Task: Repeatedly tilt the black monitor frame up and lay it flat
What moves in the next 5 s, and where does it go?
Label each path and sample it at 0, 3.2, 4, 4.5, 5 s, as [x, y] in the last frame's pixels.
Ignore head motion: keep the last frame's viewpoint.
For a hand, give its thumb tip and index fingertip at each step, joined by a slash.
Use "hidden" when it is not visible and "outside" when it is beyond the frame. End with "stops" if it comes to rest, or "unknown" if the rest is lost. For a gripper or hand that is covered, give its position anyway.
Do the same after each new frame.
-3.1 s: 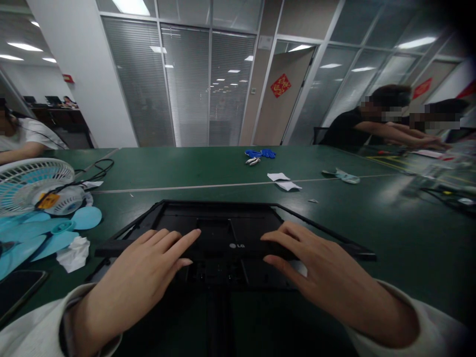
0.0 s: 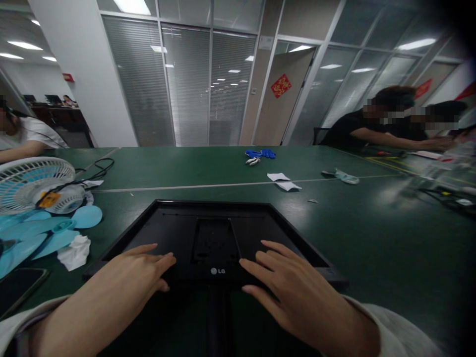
left hand: [160, 279]/[180, 261] [139, 212]/[141, 210] [176, 211]/[173, 203] [203, 214]/[204, 202] [210, 209]/[210, 194]
right hand: [251, 284]/[244, 272] [273, 211]/[271, 195] [249, 210]/[249, 203] [247, 214]/[248, 207] [220, 219]/[219, 207]

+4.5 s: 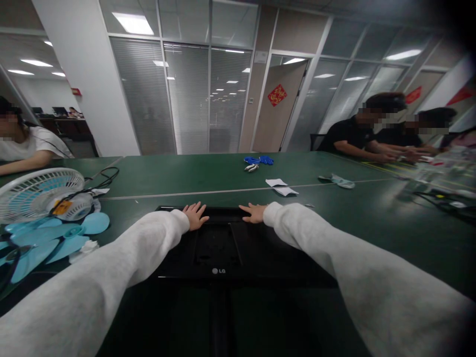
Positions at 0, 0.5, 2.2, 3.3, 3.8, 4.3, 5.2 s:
black LG monitor bezel frame: [219, 267] [219, 266] [236, 234] [342, 228] [345, 223] [346, 227] [340, 225]
black monitor back housing with stand: [216, 246] [216, 246] [235, 220] [336, 222] [336, 226] stops
left hand: [205, 218]/[205, 207] [211, 213]/[211, 200] outside outside outside stops
right hand: [245, 217]/[245, 211] [220, 223]/[219, 212] [247, 253]/[243, 234] [337, 228]/[354, 236] [342, 227]/[362, 234] [347, 229]/[362, 240] [337, 243]/[333, 222]

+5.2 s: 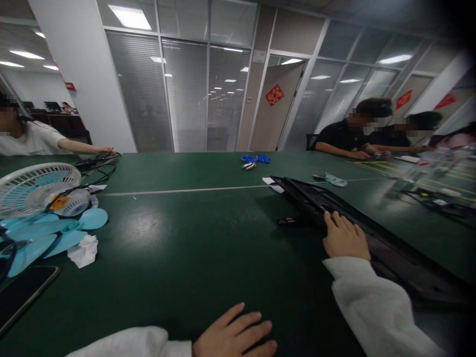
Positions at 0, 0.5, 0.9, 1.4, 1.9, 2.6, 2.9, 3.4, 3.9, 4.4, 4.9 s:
black LG monitor bezel frame: [333, 217] [320, 213] [270, 211] [218, 235] [212, 237] [211, 234] [213, 229] [218, 235] [218, 235] [218, 232] [214, 234]
black monitor back housing with stand: [331, 218] [318, 216] [266, 211] [215, 233] [210, 232] stops
left hand: outside/[279, 347] outside/[280, 348] outside/[281, 347] [271, 354]/[276, 344] unknown
right hand: [330, 233]/[327, 214] [317, 233]/[310, 215] [280, 235]/[264, 217] [261, 266]/[225, 252] [253, 271]/[225, 252] [225, 243]/[227, 239] [224, 247]/[229, 233] [233, 263]/[234, 237] [240, 248]/[237, 240] [241, 245]/[234, 234] [239, 247]/[232, 234]

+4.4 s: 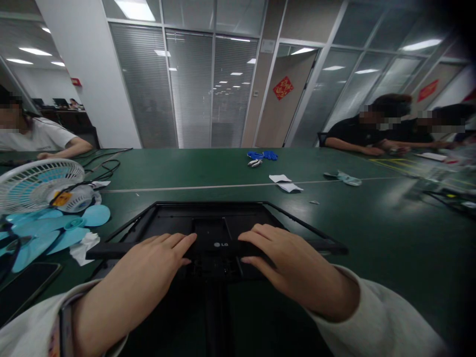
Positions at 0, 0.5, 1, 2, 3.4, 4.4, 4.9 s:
black LG monitor bezel frame: [221, 241] [217, 243] [213, 243] [215, 245] [214, 264] stops
left hand: [180, 261]/[197, 238] [177, 259]/[194, 240] [174, 262]/[190, 241] [175, 262]/[192, 242] [163, 284]/[181, 263] unknown
right hand: [249, 258]/[240, 244] [247, 261]/[238, 244] [242, 261]/[232, 243] [246, 263]/[236, 244] [260, 280]/[246, 261] [301, 269]/[289, 249] [312, 266]/[290, 236]

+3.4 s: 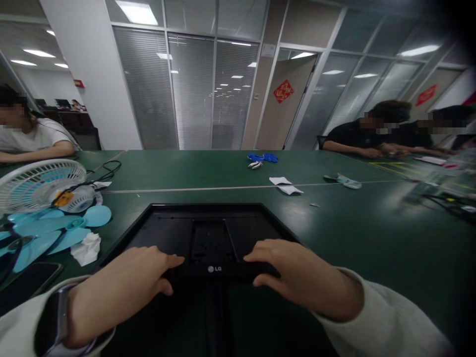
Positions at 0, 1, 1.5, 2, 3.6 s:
right hand: [259, 281]/[246, 262] [300, 270]/[288, 251] [311, 268]/[290, 237] [295, 246]/[280, 227] [245, 201]/[245, 198]

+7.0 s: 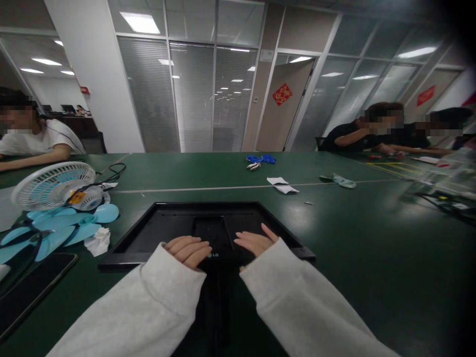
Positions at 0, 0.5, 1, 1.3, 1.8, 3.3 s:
black LG monitor bezel frame: [216, 252] [217, 244] [214, 242] stops
right hand: [228, 257]/[226, 237] [228, 280]/[223, 249] [226, 266]/[220, 247] [233, 253]/[220, 244] stops

